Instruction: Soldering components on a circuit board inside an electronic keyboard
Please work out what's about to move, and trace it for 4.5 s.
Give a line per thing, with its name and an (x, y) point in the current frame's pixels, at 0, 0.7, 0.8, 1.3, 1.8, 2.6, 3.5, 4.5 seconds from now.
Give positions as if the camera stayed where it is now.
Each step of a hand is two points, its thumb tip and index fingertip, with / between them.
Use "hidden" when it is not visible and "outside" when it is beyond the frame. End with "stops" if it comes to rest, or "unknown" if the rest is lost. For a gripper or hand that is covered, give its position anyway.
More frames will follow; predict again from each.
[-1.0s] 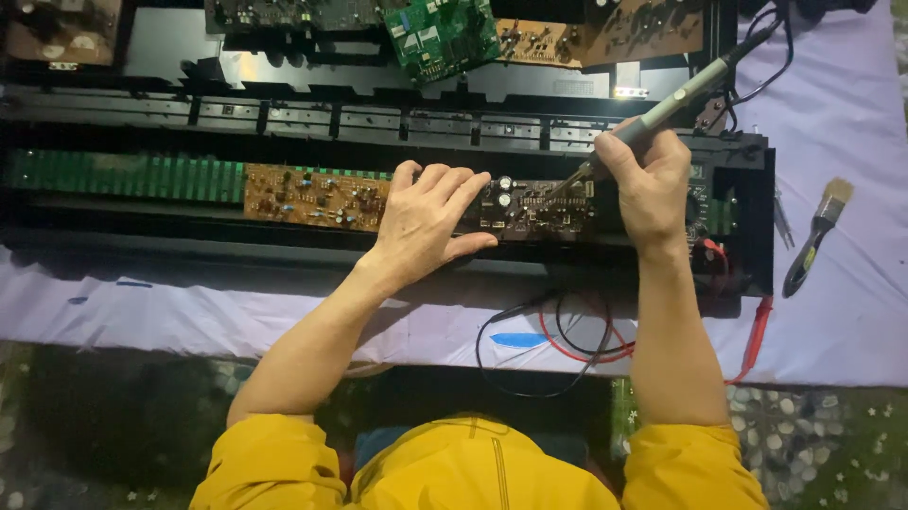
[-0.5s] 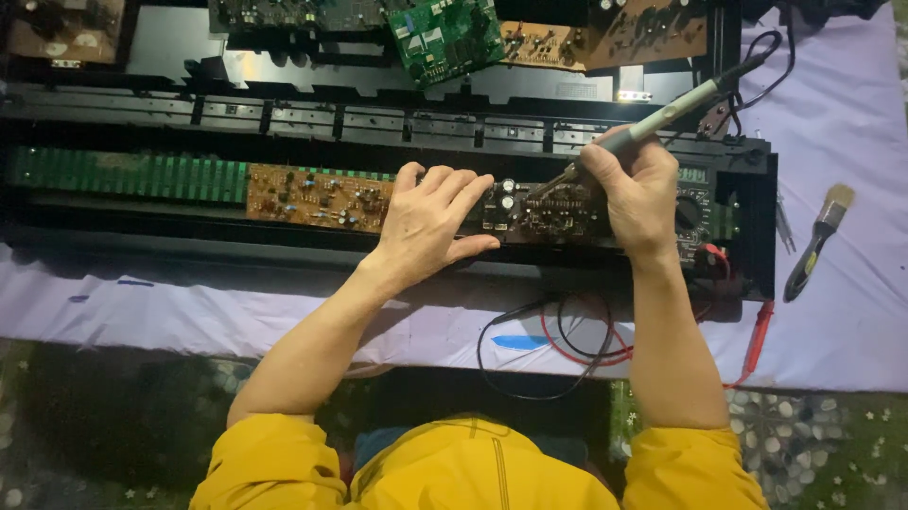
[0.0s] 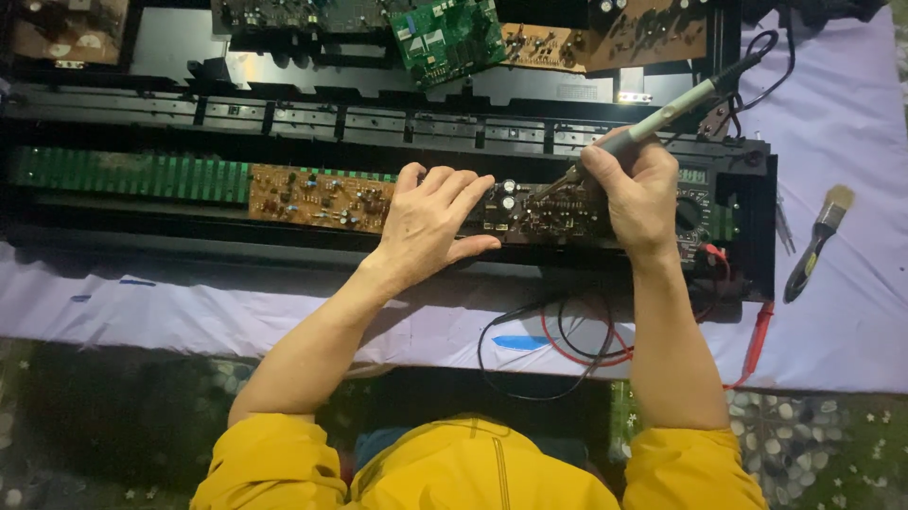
grey-green soldering iron: (641, 129) (633, 134) (632, 134) (649, 132) (646, 133) (649, 130) (668, 147) (660, 131)
long orange-brown circuit board: (345, 200) (345, 200) (345, 200) (345, 200) (347, 201) (338, 196) (370, 187) (346, 193)
left hand: (499, 242)/(492, 179) (499, 243)/(492, 180) (499, 243)/(492, 179) (504, 232)/(492, 179) (497, 220)/(489, 173) (493, 193)/(488, 181) (456, 227)/(456, 172) (423, 242)/(411, 176)
right hand: (586, 148)/(594, 147) (577, 152)/(587, 151) (575, 153)/(585, 150) (592, 143)/(601, 142) (585, 145)/(594, 143) (581, 143)/(588, 141) (612, 157)/(620, 155) (600, 144)/(606, 145)

